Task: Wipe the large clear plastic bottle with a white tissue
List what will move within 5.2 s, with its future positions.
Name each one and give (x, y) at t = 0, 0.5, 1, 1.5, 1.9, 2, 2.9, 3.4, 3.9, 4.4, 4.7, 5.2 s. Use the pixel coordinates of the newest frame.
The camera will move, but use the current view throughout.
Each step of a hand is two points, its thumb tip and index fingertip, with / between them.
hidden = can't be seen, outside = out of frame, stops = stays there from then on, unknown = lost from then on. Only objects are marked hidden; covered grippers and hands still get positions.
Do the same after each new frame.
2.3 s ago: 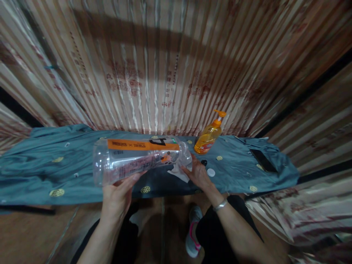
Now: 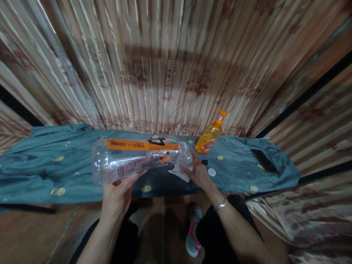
left hand: (141, 168)/(127, 151) (140, 168)/(127, 151) (142, 168)/(127, 149) (145, 168)/(132, 154) (144, 169)/(132, 160) (144, 168)/(132, 159) (141, 166)/(135, 160) (143, 167)/(131, 160) stops

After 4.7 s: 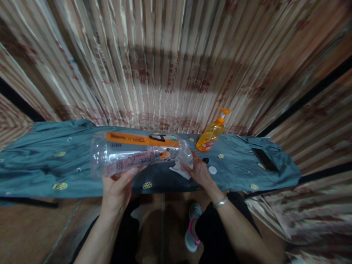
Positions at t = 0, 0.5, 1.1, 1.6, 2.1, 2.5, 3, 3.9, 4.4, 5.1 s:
left hand: (144, 163)/(134, 155) (143, 164)/(133, 156) (142, 162)/(131, 156) (141, 162)/(129, 153) (139, 160)/(128, 155) (139, 161)/(125, 157) (141, 162)/(127, 161) (141, 161)/(125, 152) (137, 162)/(124, 159) (140, 165)/(127, 161)

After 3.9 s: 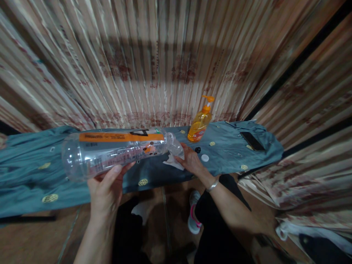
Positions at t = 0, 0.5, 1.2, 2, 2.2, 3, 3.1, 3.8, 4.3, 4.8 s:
large clear plastic bottle with orange label: (115, 151) (115, 151) (117, 151) (116, 152) (116, 152) (119, 152) (120, 152) (132, 151) (134, 150) (136, 149)
left hand: (127, 159)/(109, 154) (123, 161)/(110, 160) (125, 164)/(113, 162) (129, 161)/(117, 156) (128, 162)/(116, 157) (130, 161)/(119, 158) (129, 162)/(117, 156) (136, 161)/(122, 158) (137, 161)/(125, 158) (143, 161)/(129, 160)

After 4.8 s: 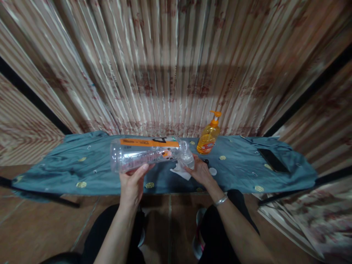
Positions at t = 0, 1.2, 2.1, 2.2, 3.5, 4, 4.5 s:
large clear plastic bottle with orange label: (147, 153) (149, 155) (146, 157) (145, 158) (144, 158) stops
left hand: (150, 162)/(141, 161) (158, 163)/(140, 150) (157, 163)/(141, 154) (157, 163)/(141, 155) (157, 164)/(135, 152) (154, 167)/(136, 156) (152, 166)/(135, 156)

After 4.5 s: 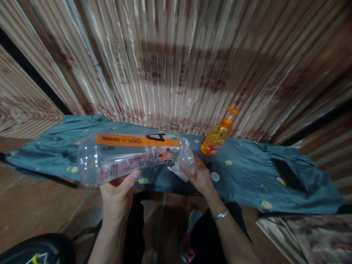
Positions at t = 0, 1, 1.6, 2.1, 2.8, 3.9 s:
left hand: (143, 165)/(125, 149) (144, 166)/(130, 152) (142, 169)/(130, 157) (141, 166)/(131, 152) (142, 167)/(129, 155) (144, 169)/(132, 164)

